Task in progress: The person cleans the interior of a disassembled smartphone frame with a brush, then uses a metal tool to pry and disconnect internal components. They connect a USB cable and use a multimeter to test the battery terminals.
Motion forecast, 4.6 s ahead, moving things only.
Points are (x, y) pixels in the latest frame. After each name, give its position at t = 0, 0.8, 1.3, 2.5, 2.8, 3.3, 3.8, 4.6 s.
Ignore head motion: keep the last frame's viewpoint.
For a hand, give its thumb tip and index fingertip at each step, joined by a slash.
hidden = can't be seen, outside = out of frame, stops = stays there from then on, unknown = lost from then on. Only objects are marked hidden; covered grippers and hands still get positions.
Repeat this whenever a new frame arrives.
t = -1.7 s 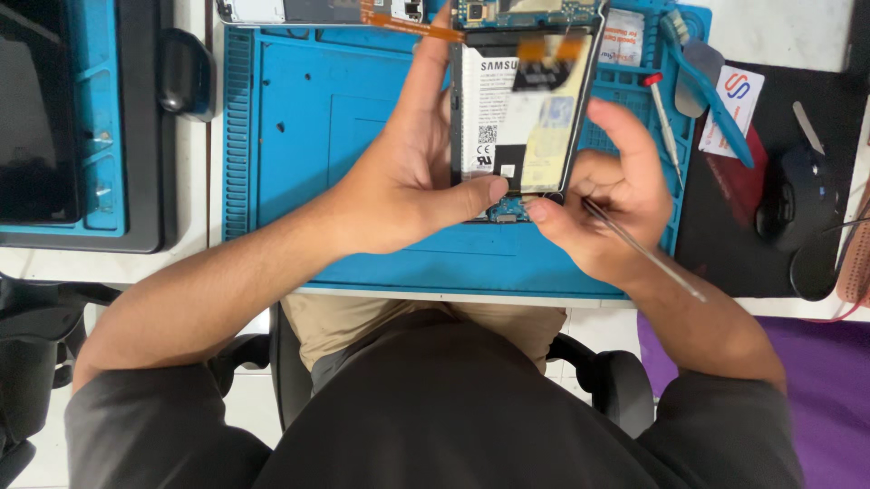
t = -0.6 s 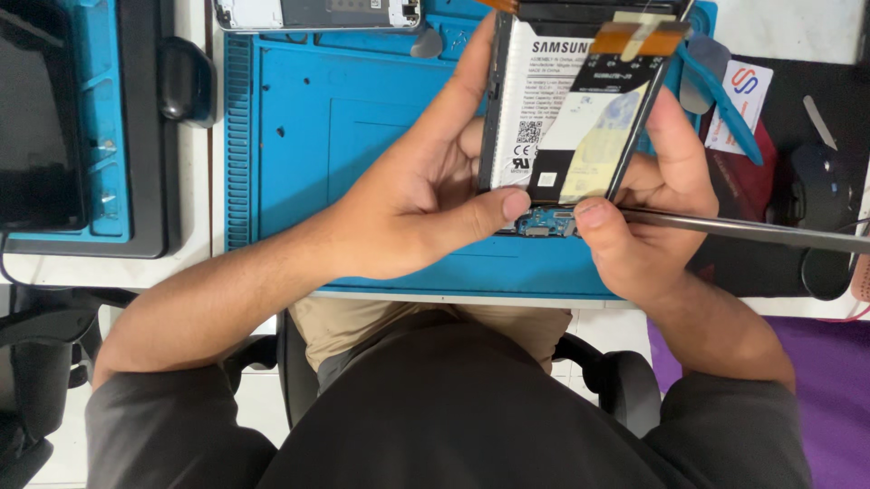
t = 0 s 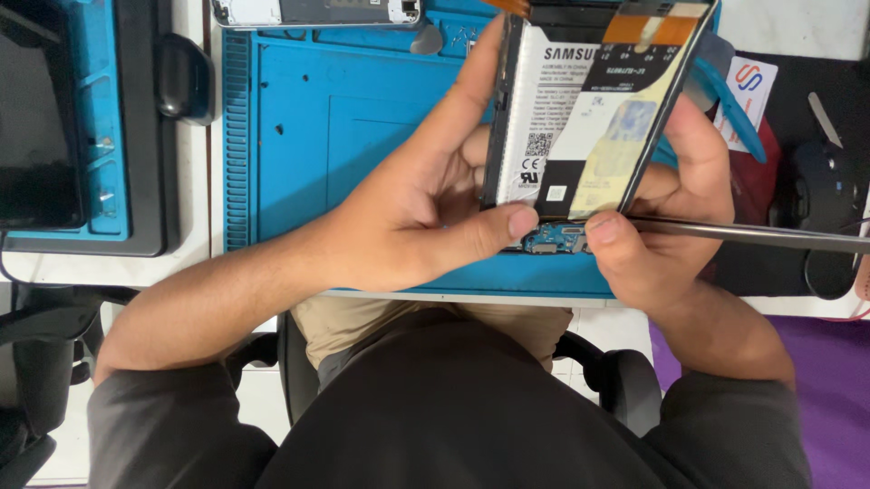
opened Samsung smartphone frame: (595, 95) (545, 75) (552, 84) (510, 69) (407, 26) (464, 41) (521, 71) (524, 78)
long metal tweezers: (748, 235) (759, 216) (707, 222) (568, 244) (563, 41) (617, 105) (709, 214) (691, 218)
left hand: (526, 229)/(496, 38) (506, 182)/(464, 4) (508, 191)/(455, 21) (502, 132)/outside (367, 9)/outside (441, 78)/outside (486, 174)/(453, 5) (490, 182)/(457, 8)
right hand: (599, 216)/(674, 96) (844, 189)/(736, 190) (648, 219)/(680, 186) (526, 179)/(533, 167) (541, 44)/(552, 45) (696, 18)/(650, 67) (630, 219)/(668, 191) (620, 221)/(657, 195)

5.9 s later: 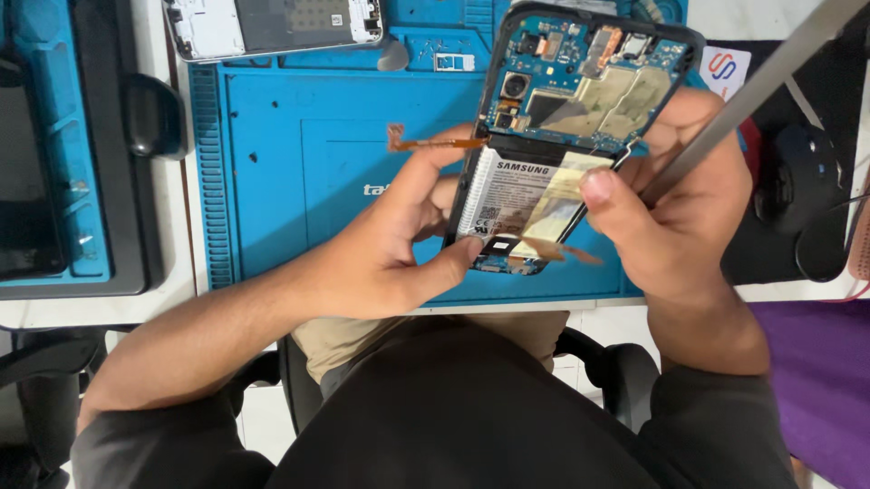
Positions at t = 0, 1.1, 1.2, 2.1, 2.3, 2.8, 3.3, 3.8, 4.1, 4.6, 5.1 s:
opened Samsung smartphone frame: (564, 147) (572, 161) (566, 151) (488, 88) (490, 89) (490, 85) (480, 81) (474, 78) (472, 75) (465, 74) (460, 73)
long metal tweezers: (741, 106) (750, 117) (745, 106) (651, 112) (655, 110) (647, 102) (696, 104) (712, 156) (700, 179) (698, 161) (690, 152)
left hand: (472, 248)/(485, 155) (473, 271)/(495, 158) (476, 268)/(493, 151) (462, 206)/(417, 48) (466, 208)/(417, 49) (470, 214)/(416, 45) (473, 211)/(397, 35) (471, 204)/(392, 34) (469, 204)/(386, 32) (467, 194)/(379, 26) (463, 183)/(375, 21)
right hand: (599, 171)/(630, 97) (606, 184)/(640, 114) (605, 180)/(637, 113) (543, 198)/(565, 103) (543, 192)/(563, 110) (545, 186)/(568, 113) (664, 132)/(599, 135) (643, 176)/(682, 145) (612, 187)/(655, 164) (609, 177)/(647, 153) (601, 172)/(634, 147)

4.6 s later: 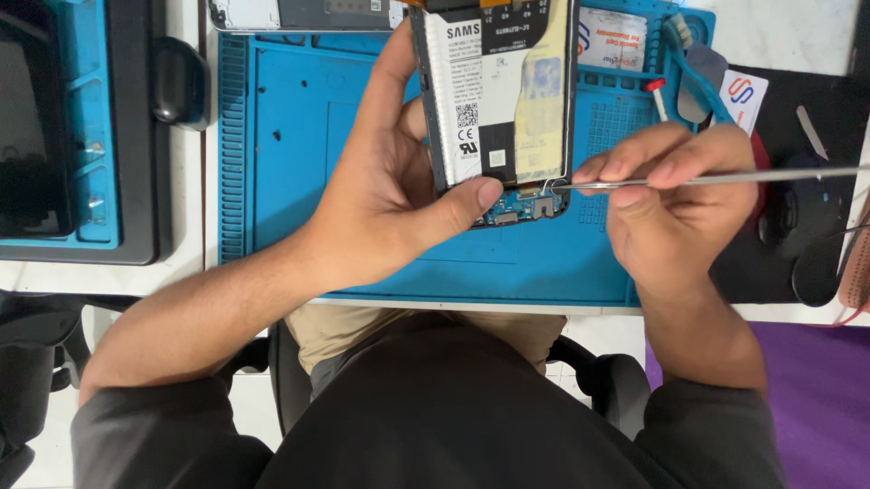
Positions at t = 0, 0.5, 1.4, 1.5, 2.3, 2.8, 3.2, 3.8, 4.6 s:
long metal tweezers: (714, 179) (706, 170) (682, 151) (685, 149) (567, 281) (568, 294) (561, 307) (689, 126) (680, 133)
left hand: (486, 193)/(416, 18) (484, 182)/(412, 13) (486, 188)/(419, 13) (485, 187)/(415, 12) (488, 175)/(417, 9) (489, 179)/(420, 18) (494, 183)/(423, 10) (488, 170)/(423, 1) (486, 171)/(430, 1)
right hand: (626, 189)/(664, 168) (617, 183)/(651, 162) (623, 174)/(637, 162) (627, 170)/(640, 155) (508, 205)/(518, 185) (518, 205)/(513, 205) (517, 214)/(514, 218) (581, 174)/(580, 133) (574, 174)/(550, 135)

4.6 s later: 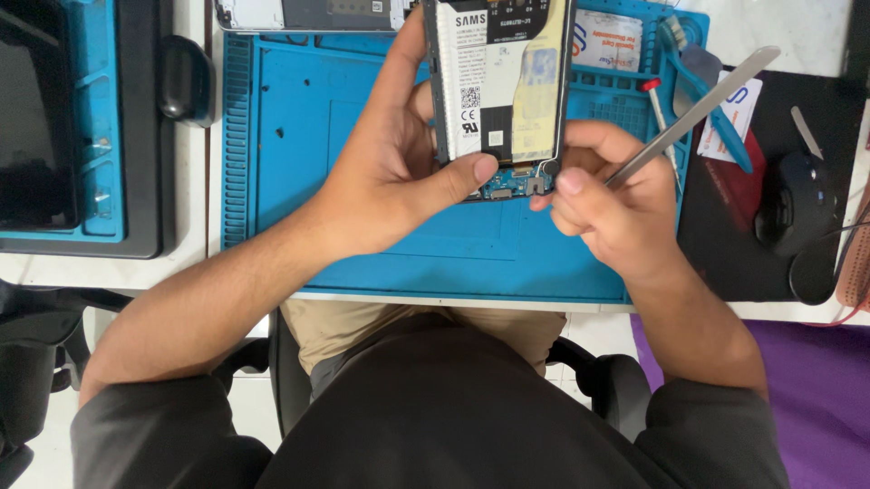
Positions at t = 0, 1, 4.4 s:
opened Samsung smartphone frame: (499, 65) (456, 104) (434, 167)
long metal tweezers: (676, 132) (604, 161) (604, 161)
left hand: (485, 169)/(430, 3) (460, 180)/(436, 96) (421, 220)/(482, 144)
right hand: (572, 172)/(548, 135) (528, 202)/(573, 110) outside

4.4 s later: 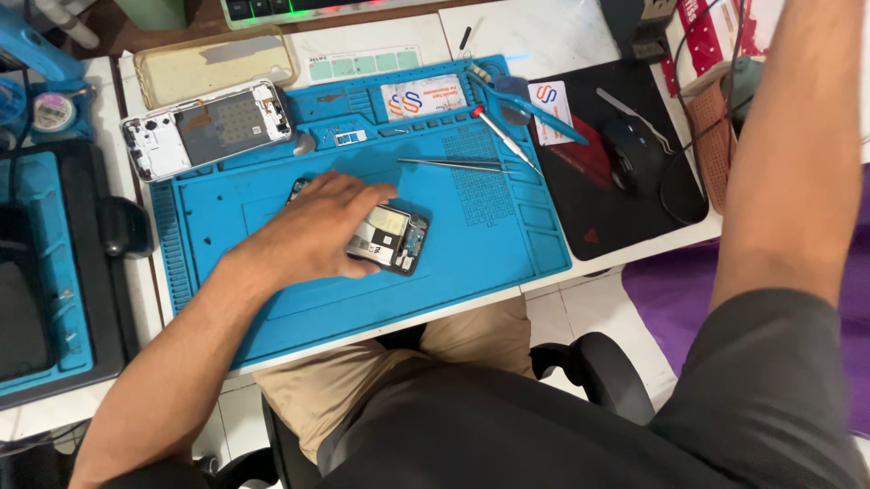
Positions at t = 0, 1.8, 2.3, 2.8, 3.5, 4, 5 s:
opened Samsung smartphone frame: (362, 227) (442, 154) (442, 153) (448, 141) (440, 142) (442, 123) (444, 135)
white USB cable: hidden hidden hidden hidden outside (150, 388) (237, 353)
right hand: (631, 5)/outside (463, 197)/(434, 167) (465, 195)/(435, 164) (470, 182)/(442, 156) (456, 189)/(432, 151) (459, 170)/(433, 135) (447, 188)/(439, 141)

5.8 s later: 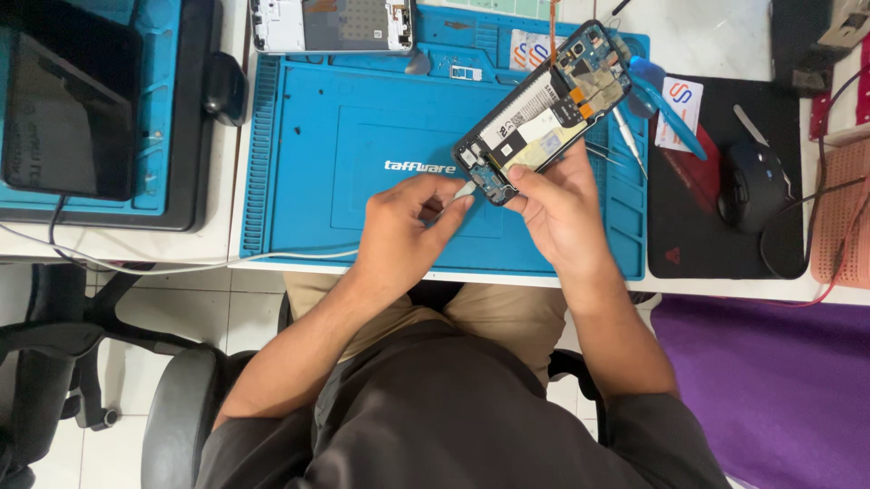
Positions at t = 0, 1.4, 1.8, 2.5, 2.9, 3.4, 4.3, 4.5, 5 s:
opened Samsung smartphone frame: (544, 113) (440, 178) (442, 185) (459, 178) (471, 175) stops
white USB cable: (299, 254) (373, 308) stops
red multimeter probe: hidden hidden hidden (526, 343) (492, 311) (508, 203) (457, 153) (458, 155) (466, 177)
black multimeter probe: hidden hidden hidden (532, 335) (498, 315) (513, 213) (560, 229) (538, 225) (555, 215)
left hand: (468, 202)/(463, 187) (414, 200)/(413, 189) (416, 213)/(400, 192) (426, 236)/(415, 212) (430, 230)/(429, 211) (446, 213)/(454, 186) (464, 200)/(464, 178) (467, 208)/(468, 184) (480, 226)/(468, 200)
right hand: (516, 172)/(540, 109) outside outside (635, 319)/(636, 280) (512, 280)/(491, 288) (575, 158)/(526, 174) (561, 249)/(556, 238) (509, 250)/(518, 232) (524, 222)/(534, 212)

